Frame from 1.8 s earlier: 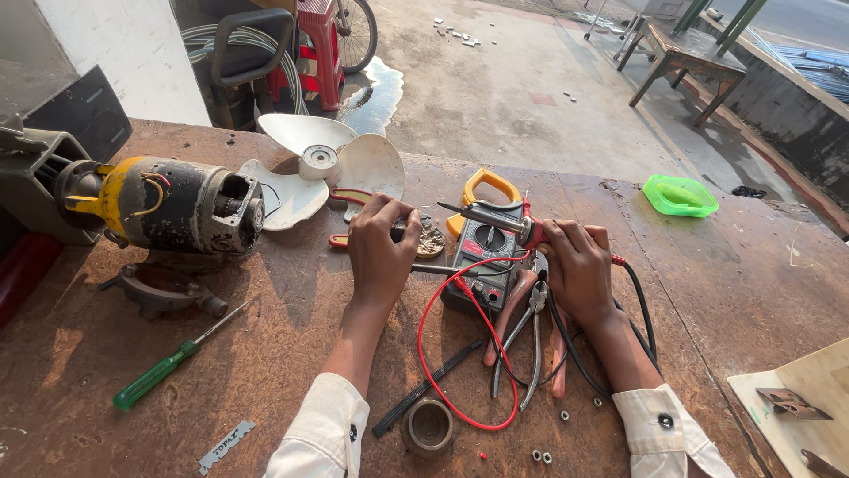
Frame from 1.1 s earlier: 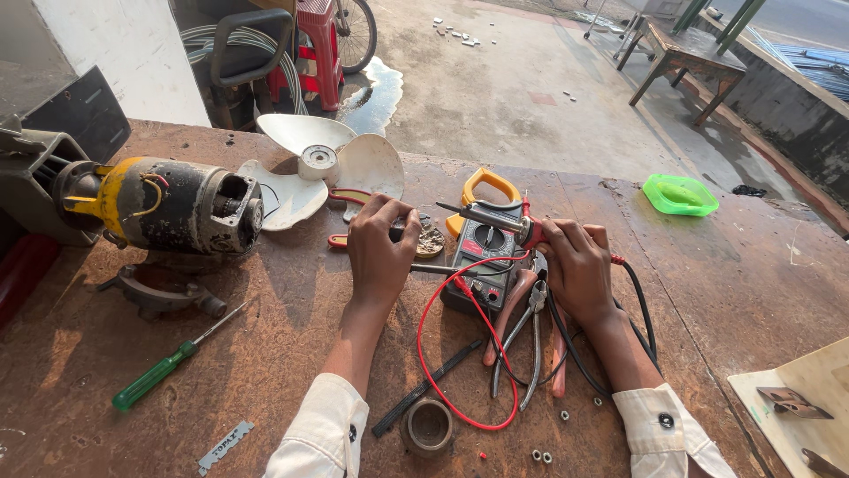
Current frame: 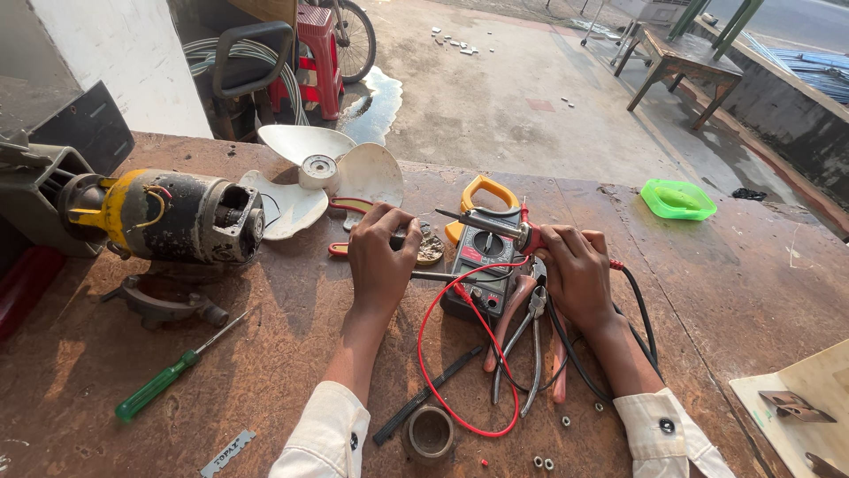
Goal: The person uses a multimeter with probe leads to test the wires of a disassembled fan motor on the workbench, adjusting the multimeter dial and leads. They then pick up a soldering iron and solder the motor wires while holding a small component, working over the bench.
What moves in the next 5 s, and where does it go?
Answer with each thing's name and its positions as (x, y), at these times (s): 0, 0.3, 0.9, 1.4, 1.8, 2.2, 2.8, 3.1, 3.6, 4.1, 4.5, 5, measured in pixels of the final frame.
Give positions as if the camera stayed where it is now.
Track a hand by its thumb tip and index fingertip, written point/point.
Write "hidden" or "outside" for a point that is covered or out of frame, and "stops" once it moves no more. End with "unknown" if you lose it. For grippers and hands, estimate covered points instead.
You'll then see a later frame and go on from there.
red-handled soldering iron: (525, 236) (525, 237) (525, 236) (525, 234) (524, 234) (525, 234) (616, 227) (605, 245) (604, 245) (605, 240) (599, 246) (603, 239)
right hand: (539, 252)/(541, 229) (538, 250)/(540, 229) (540, 250)/(540, 228) (540, 249)/(539, 227) (538, 248)/(539, 226) (539, 249)/(539, 227) (623, 239)/(633, 224) (621, 262)/(620, 242) (623, 262)/(617, 245) (627, 258)/(623, 237) (621, 261)/(616, 243) (622, 256)/(621, 238)

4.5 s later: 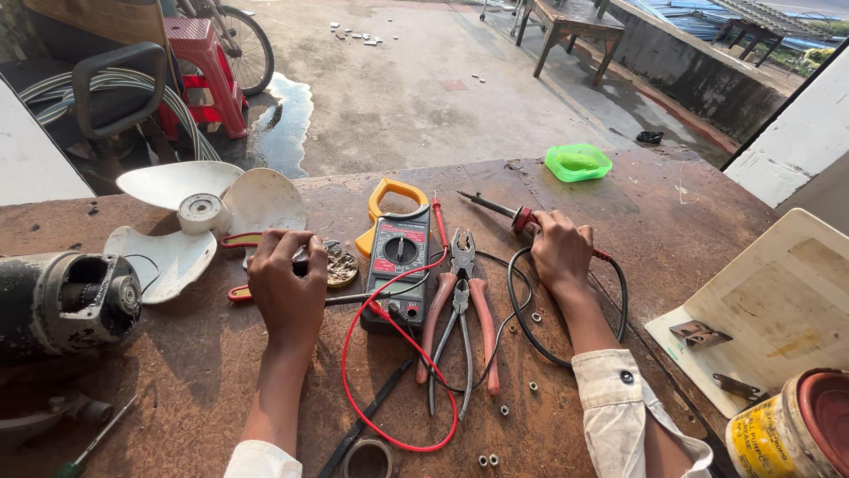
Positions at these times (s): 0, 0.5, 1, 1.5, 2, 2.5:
red-handled soldering iron: (520, 219) (522, 211) (540, 196) (532, 197) (546, 191) (525, 196)
right hand: (542, 229)/(534, 213) (541, 224)/(537, 207) (546, 204)/(554, 193) (540, 205)/(546, 199) (552, 205)/(560, 194) (534, 207)/(539, 199)

